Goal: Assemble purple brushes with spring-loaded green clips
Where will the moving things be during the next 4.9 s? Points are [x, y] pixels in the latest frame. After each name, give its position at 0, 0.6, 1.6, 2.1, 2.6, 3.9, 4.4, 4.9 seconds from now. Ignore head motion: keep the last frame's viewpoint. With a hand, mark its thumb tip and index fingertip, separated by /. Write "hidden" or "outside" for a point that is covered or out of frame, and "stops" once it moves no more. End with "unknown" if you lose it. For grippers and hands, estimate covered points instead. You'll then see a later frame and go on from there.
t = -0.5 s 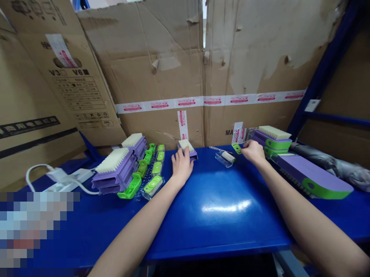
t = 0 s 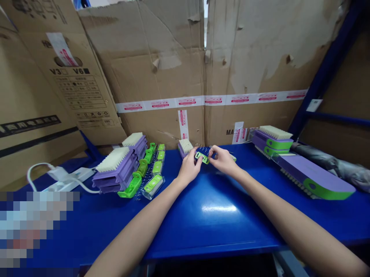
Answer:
metal coil spring: [204, 150] [219, 142] [225, 151] [225, 151] [224, 152] [217, 157] [215, 161] [215, 159]
left hand: [201, 157]/[200, 148] [196, 156]/[192, 157] [205, 162]/[206, 159] [206, 159]/[204, 160] [206, 159]/[204, 161] [204, 160]/[200, 154] stops
right hand: [211, 158]/[210, 157] [211, 149]/[212, 156] [208, 154]/[208, 153] [208, 154]/[207, 153] [211, 153]/[207, 155] [204, 158]/[203, 155] stops

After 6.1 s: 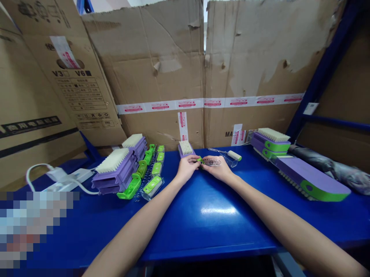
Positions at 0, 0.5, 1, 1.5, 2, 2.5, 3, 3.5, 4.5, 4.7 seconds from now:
green plastic clip: [200, 161] [200, 161] [200, 160] [200, 162] [201, 163] [200, 163] [201, 167] [201, 170] [199, 162] [199, 161]
left hand: [203, 163]/[200, 158] [203, 163]/[200, 157] [202, 162]/[199, 154] [203, 163]/[200, 155] [204, 164]/[201, 156] [203, 162]/[199, 158] [204, 162]/[204, 160] [207, 164]/[203, 164] [201, 161]/[198, 151] [203, 161]/[201, 155]

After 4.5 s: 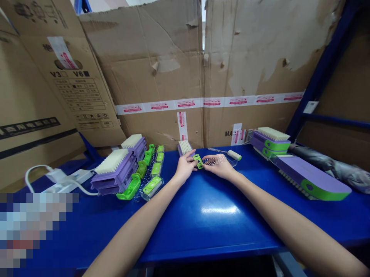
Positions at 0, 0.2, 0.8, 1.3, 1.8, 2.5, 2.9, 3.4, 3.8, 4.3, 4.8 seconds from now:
green plastic clip: [198, 162] [199, 161] [200, 160] [199, 160] [200, 161] [202, 162] [199, 164] [201, 166] stops
metal coil spring: [213, 161] [212, 164] [210, 163] [209, 163] [209, 162] [215, 152] [205, 157] [207, 156] [207, 154] [211, 155] [210, 160]
left hand: [200, 161]/[197, 151] [203, 161]/[201, 155] [203, 162]/[200, 155] [202, 162]/[201, 155] [204, 163]/[202, 157] [204, 166]/[201, 155] [201, 165]/[200, 156] [202, 167]/[203, 158] stops

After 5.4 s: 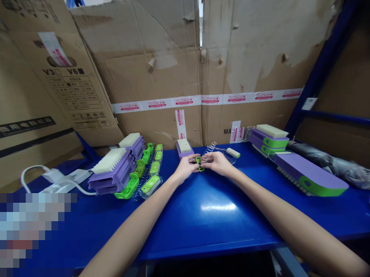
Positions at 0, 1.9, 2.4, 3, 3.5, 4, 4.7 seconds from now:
metal coil spring: [209, 152] [215, 144] [212, 145] [215, 146] [215, 147] [208, 157] [207, 155]
right hand: [200, 166]/[201, 163] [201, 159]/[205, 148] [199, 160]/[206, 154] [200, 161]/[205, 154] [201, 161]/[205, 155] [202, 163]/[203, 160] [201, 164]/[203, 162]

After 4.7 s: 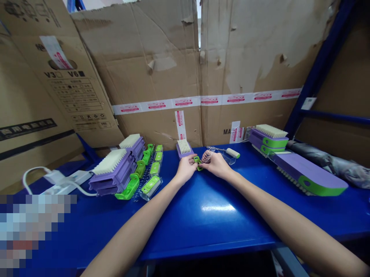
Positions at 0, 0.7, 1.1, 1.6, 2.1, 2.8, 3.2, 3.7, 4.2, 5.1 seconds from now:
left hand: [199, 164]/[198, 154] [198, 165]/[201, 156] [200, 166]/[202, 156] [202, 169]/[208, 162] [205, 171]/[207, 164] [202, 171]/[208, 164] [200, 170]/[210, 163] [203, 172]/[208, 161] [200, 166]/[200, 154] [201, 163]/[198, 150]
right hand: [201, 165]/[203, 163] [200, 164]/[203, 162] [200, 164]/[202, 162] [200, 167]/[201, 164] [200, 168]/[201, 164] [202, 169]/[201, 165] [203, 166]/[202, 164] [202, 170]/[203, 166] [198, 166]/[196, 156] [201, 158]/[203, 155]

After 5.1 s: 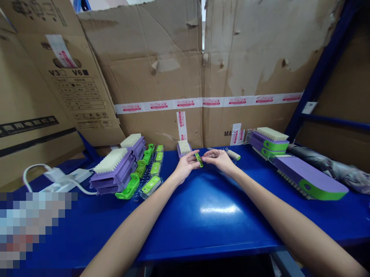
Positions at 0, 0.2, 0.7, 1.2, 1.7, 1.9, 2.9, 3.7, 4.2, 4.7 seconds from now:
purple brush with white bristles: [184, 148] [184, 148] [184, 148] [184, 148] [186, 152] [188, 156] [191, 152] [189, 152] [190, 154] [193, 157]
green plastic clip: [199, 159] [198, 159] [197, 160] [207, 154] [221, 140] [227, 138] [227, 139] [204, 154] [198, 154] [196, 155]
metal coil spring: [212, 154] [211, 153] [207, 141] [199, 146] [211, 145] [216, 143] [213, 140] [193, 150] hidden hidden
left hand: [202, 164]/[199, 151] [202, 164]/[199, 151] [205, 164]/[197, 160] [196, 164]/[199, 157] [193, 163]/[190, 150] [199, 167]/[197, 151] [194, 160]/[188, 145] [194, 159]/[183, 146] [198, 160]/[186, 143] [198, 163]/[191, 147]
right hand: [202, 159]/[204, 156] [201, 159]/[204, 156] [200, 159]/[200, 156] [204, 153]/[206, 148] [218, 142]/[220, 136] [224, 140]/[226, 134] [224, 143]/[225, 130] [205, 160]/[200, 145] [202, 160]/[194, 151] [199, 159]/[194, 149]

